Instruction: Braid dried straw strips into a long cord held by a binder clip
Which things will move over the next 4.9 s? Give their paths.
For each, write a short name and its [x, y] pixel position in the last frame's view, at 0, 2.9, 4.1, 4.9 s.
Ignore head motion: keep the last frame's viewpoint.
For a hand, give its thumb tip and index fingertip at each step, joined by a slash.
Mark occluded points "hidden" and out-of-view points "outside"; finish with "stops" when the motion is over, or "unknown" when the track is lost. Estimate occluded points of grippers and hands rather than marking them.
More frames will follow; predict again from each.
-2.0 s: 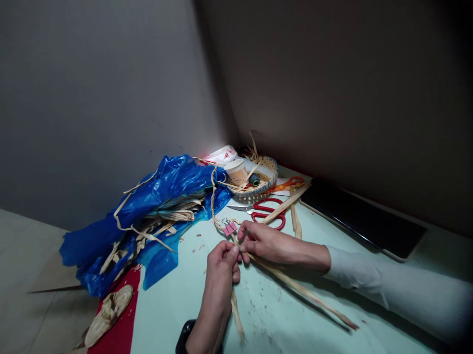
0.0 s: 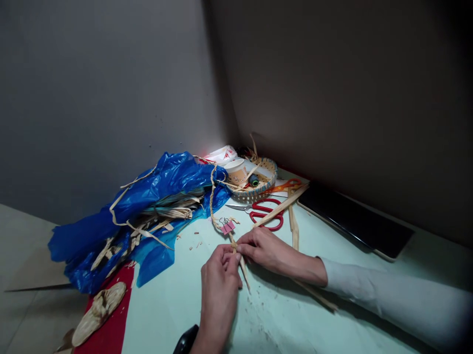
wide dried straw strip: [281, 207] [286, 174] [231, 316] [244, 325]

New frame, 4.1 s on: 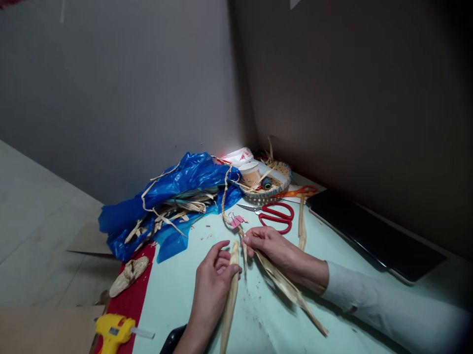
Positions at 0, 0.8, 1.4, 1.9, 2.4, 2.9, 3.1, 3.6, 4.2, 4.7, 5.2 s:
wide dried straw strip: [231, 300] [240, 308] [249, 305] [248, 306] [228, 320] [235, 319] [236, 331] [253, 317] [258, 306] [251, 310] [256, 320]
left hand: [239, 264]/[231, 244] [250, 269]/[247, 259] [248, 251]/[245, 255] [248, 250]/[240, 249] [245, 251]/[234, 246] [243, 252]/[241, 259] [241, 254]/[241, 261] [245, 246]/[243, 255] [249, 249]/[245, 258] [248, 248]/[243, 253] [249, 248]/[240, 246]
right hand: [243, 240]/[252, 255] [242, 240]/[248, 253] [242, 242]/[248, 254] [243, 243]/[250, 254] [243, 247]/[251, 259] [242, 248]/[251, 259] [244, 250]/[255, 260] [251, 250]/[252, 263] [256, 268]/[259, 278] [248, 264]/[259, 268] [247, 252]/[252, 263]

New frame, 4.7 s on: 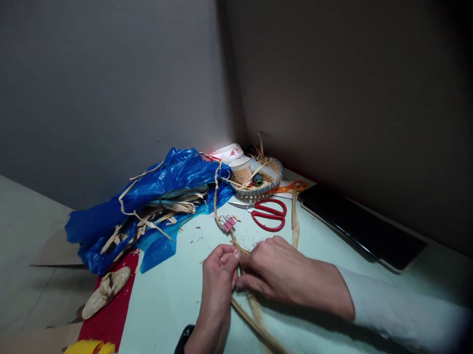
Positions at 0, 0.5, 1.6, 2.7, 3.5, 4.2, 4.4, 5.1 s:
wide dried straw strip: [248, 319] [253, 329] [232, 340] [286, 314] [279, 305] [305, 274] [255, 299] hidden
left hand: [242, 250]/[236, 255] [243, 250]/[233, 248] [243, 251]/[239, 255] [229, 253]/[226, 248] [242, 250]/[241, 265] [244, 252]/[245, 264] [244, 255]/[245, 260] [246, 261]/[238, 261]
right hand: [242, 267]/[253, 270] [240, 254]/[246, 265] [241, 249]/[247, 266] [242, 254]/[243, 270] [241, 253]/[246, 256] [251, 281]/[245, 282] [241, 260]/[251, 266] [243, 256]/[245, 269]

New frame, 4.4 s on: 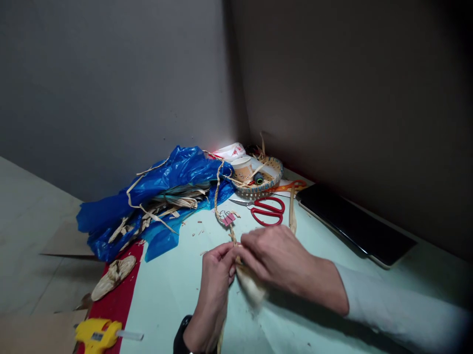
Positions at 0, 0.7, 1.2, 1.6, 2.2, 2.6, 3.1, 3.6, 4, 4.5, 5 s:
left hand: [243, 247]/[244, 252] [245, 252]/[236, 252] [238, 253]/[241, 268] [242, 268]/[252, 266] [237, 247]/[235, 243] [249, 250]/[245, 243] [245, 246]/[246, 260] [249, 247]/[250, 262] [251, 248]/[251, 253] [255, 252]/[251, 249] [246, 256]/[247, 262]
right hand: [240, 250]/[249, 256] [242, 248]/[243, 259] [244, 248]/[248, 259] [243, 251]/[258, 260] [239, 250]/[244, 263] [243, 245]/[240, 244] [249, 246]/[254, 253] [256, 259]/[259, 271] [253, 270]/[252, 270] [244, 247]/[246, 260] [248, 253]/[253, 260]

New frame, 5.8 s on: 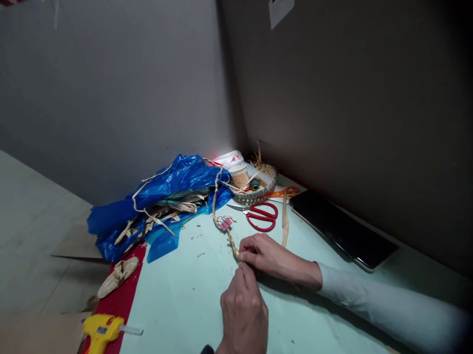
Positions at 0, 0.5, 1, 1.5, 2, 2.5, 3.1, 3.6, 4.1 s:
left hand: [244, 281]/[249, 265] [234, 251]/[238, 257] [244, 256]/[241, 272] [240, 259]/[241, 277] [244, 261]/[246, 266] [242, 261]/[238, 265] [243, 260]/[242, 268] unknown
right hand: [242, 258]/[248, 265] [241, 256]/[242, 260] [249, 257]/[251, 267] [250, 275]/[248, 282] [239, 262]/[243, 264] [248, 269]/[249, 275] [243, 262]/[251, 277] [253, 266]/[251, 267] [284, 232]/[286, 240]

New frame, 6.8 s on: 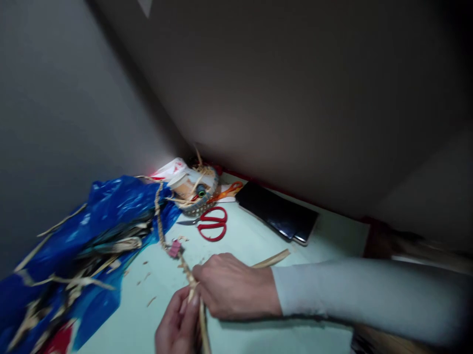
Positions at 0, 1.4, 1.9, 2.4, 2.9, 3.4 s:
dried straw strip: [262, 264] hidden [276, 303] [264, 270] [255, 245] [257, 275]
left hand: [204, 290]/[198, 290] [212, 313]/[222, 293] [183, 290]/[188, 281] [201, 288]/[202, 301] [199, 289]/[199, 312] [197, 295]/[206, 297]
right hand: [202, 300]/[205, 293] [203, 290]/[205, 300] [195, 289]/[201, 296] [203, 292]/[206, 298] [209, 286]/[212, 295] [216, 313]/[207, 314]

